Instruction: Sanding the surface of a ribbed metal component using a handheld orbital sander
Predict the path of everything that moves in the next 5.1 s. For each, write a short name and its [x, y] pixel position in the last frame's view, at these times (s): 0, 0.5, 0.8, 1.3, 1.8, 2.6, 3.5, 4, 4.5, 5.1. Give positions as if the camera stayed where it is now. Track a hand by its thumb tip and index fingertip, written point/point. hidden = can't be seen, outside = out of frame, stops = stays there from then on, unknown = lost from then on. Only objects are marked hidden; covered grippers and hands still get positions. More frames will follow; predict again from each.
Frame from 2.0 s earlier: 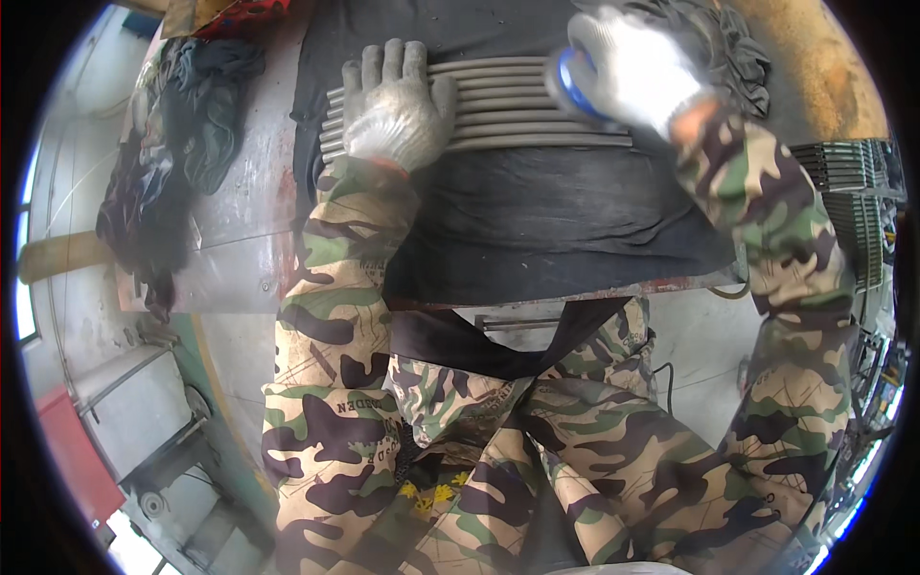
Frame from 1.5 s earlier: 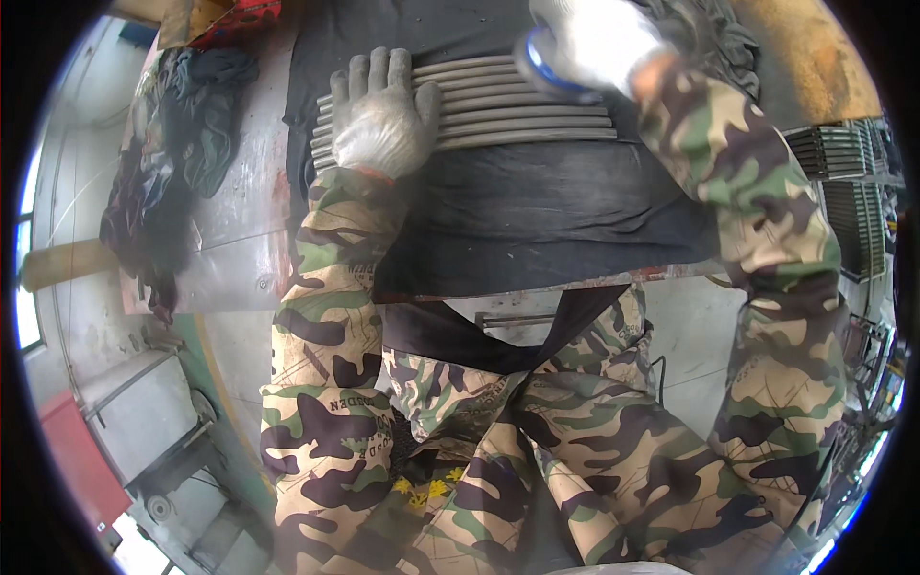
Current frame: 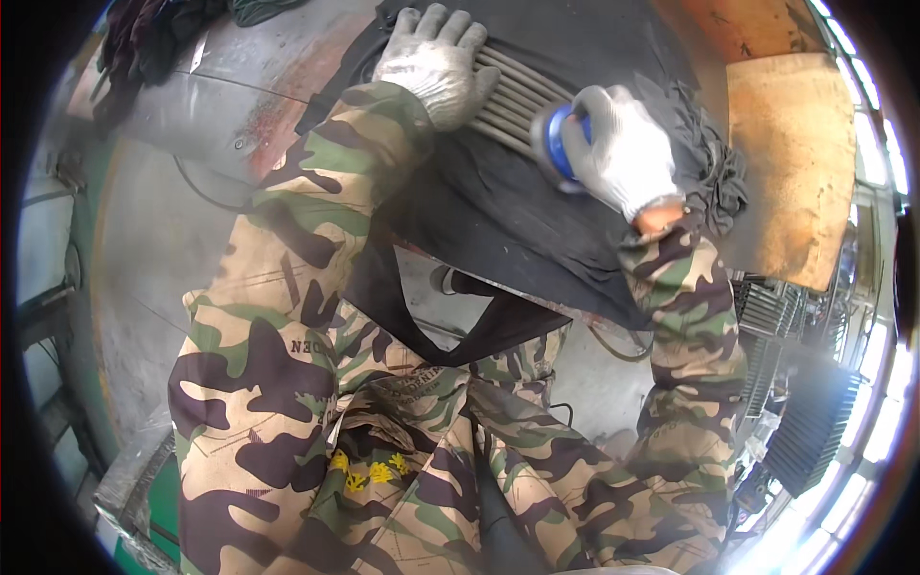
blue orbital sander: [566, 145] [557, 98] [550, 101] [554, 107] [587, 95] [627, 151] [620, 133] [586, 140] [566, 100] [541, 91]
row of metal rods: [506, 103] [511, 101] [510, 97] [511, 104] [526, 106] [533, 97] [525, 116] [500, 115] [503, 113] [495, 115]
left hand: [480, 63]/[474, 20] [484, 61]/[485, 25] [486, 57]/[486, 28] [488, 64]/[477, 24] [488, 63]/[484, 19] [483, 31]/[484, 1] [468, 75]/[471, 29] [464, 89]/[460, 37] [463, 78]/[467, 40] [464, 84]/[469, 43]
right hand: [576, 111]/[585, 97] [559, 72]/[570, 63] [554, 76]/[564, 62] [559, 70]/[571, 59] [592, 61]/[605, 57] [629, 120]/[634, 107] [626, 110]/[629, 101] [596, 118]/[603, 107] [565, 80]/[574, 69] [543, 67]/[554, 58]

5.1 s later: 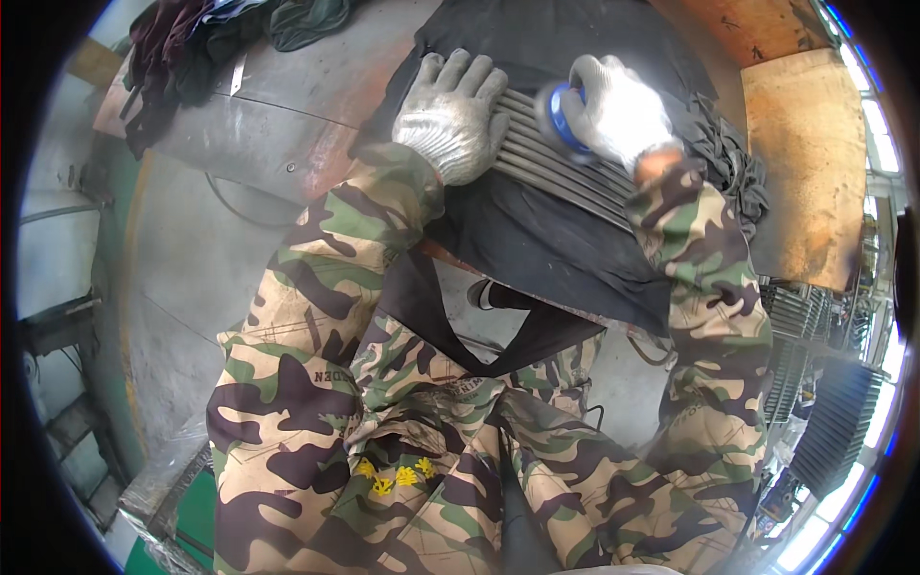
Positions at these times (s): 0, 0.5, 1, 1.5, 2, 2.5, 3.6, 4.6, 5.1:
blue orbital sander: [569, 118] [570, 155] [569, 117] [573, 166] [617, 155] [619, 187] [608, 155] [540, 149] [564, 124]
left hand: [497, 113]/[499, 72] [498, 93]/[496, 60] [505, 99]/[507, 60] [492, 91]/[488, 51] [485, 94]/[484, 52] [483, 81]/[486, 49] [485, 112]/[489, 71] [492, 118]/[499, 77] [489, 124]/[499, 83]
right hand: [571, 96]/[579, 85] [575, 126]/[582, 111] [579, 97]/[584, 83] [585, 149]/[589, 132] [625, 147]/[628, 136] [628, 179]/[634, 161] [629, 150]/[630, 134] [556, 124]/[559, 104] [576, 109]/[577, 101]

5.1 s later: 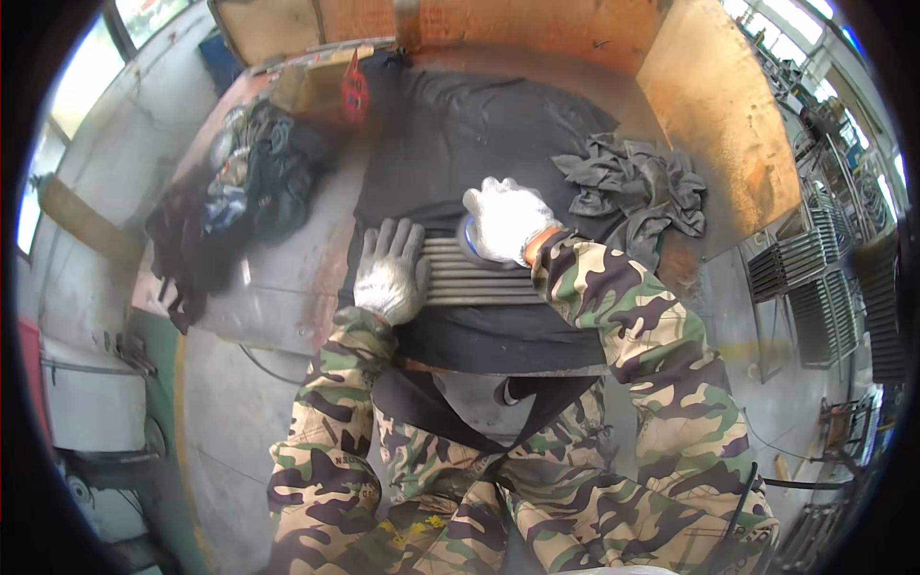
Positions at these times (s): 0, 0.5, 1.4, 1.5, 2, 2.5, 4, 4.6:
blue orbital sander: [479, 237] [509, 258] [536, 239] [541, 233] [664, 267] [666, 270] [663, 286] [663, 286]
left hand: [427, 262]/[422, 227] [409, 260]/[403, 227] [417, 278]/[394, 232] [425, 290]/[400, 230] [410, 310]/[393, 239] [410, 309]/[387, 238] [417, 315]/[393, 243] [422, 307]/[397, 239]
right hand: [480, 222]/[483, 213] [504, 242]/[502, 230] [527, 217]/[527, 208] [553, 213]/[557, 204] [664, 252]/[670, 243] [664, 254]/[672, 238] [631, 225]/[637, 218] [723, 213]/[729, 212]

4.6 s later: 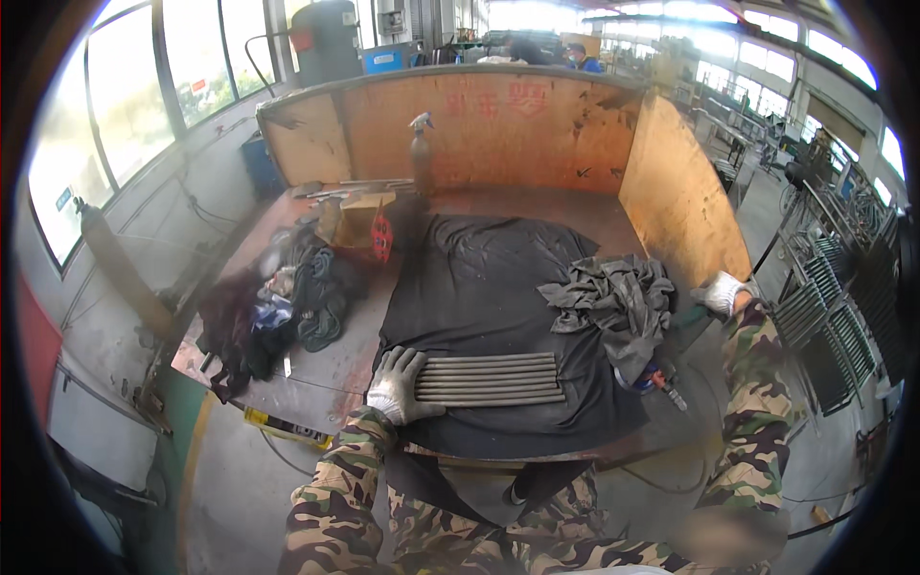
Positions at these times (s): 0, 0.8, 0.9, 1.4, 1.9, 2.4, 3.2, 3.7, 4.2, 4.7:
row of metal rods: [474, 381] [475, 382] [468, 388] [473, 391] [476, 395] [485, 396] [489, 387] [472, 380] [487, 379] [477, 380]
green scouring pad: [693, 318] [548, 385] [543, 387] [547, 384] [551, 381] hidden hidden [549, 393] [553, 392] [558, 392]
left hand: [441, 410]/[424, 356] [445, 409]/[431, 351] [445, 415]/[431, 358] [435, 398]/[419, 351] [438, 409]/[421, 357] [423, 399]/[416, 357] [422, 383]/[415, 348] [432, 369]/[421, 336] [426, 368]/[425, 338] [424, 369]/[418, 339]
right hand: [692, 307]/[700, 305] [551, 372]/[542, 362] [540, 395]/[537, 366] [423, 414]/[420, 373] [553, 398]/[544, 357] [478, 406]/[473, 374] [439, 421]/[435, 387] [554, 409]/[535, 372] [421, 424]/[423, 387] [562, 405]/[544, 370]

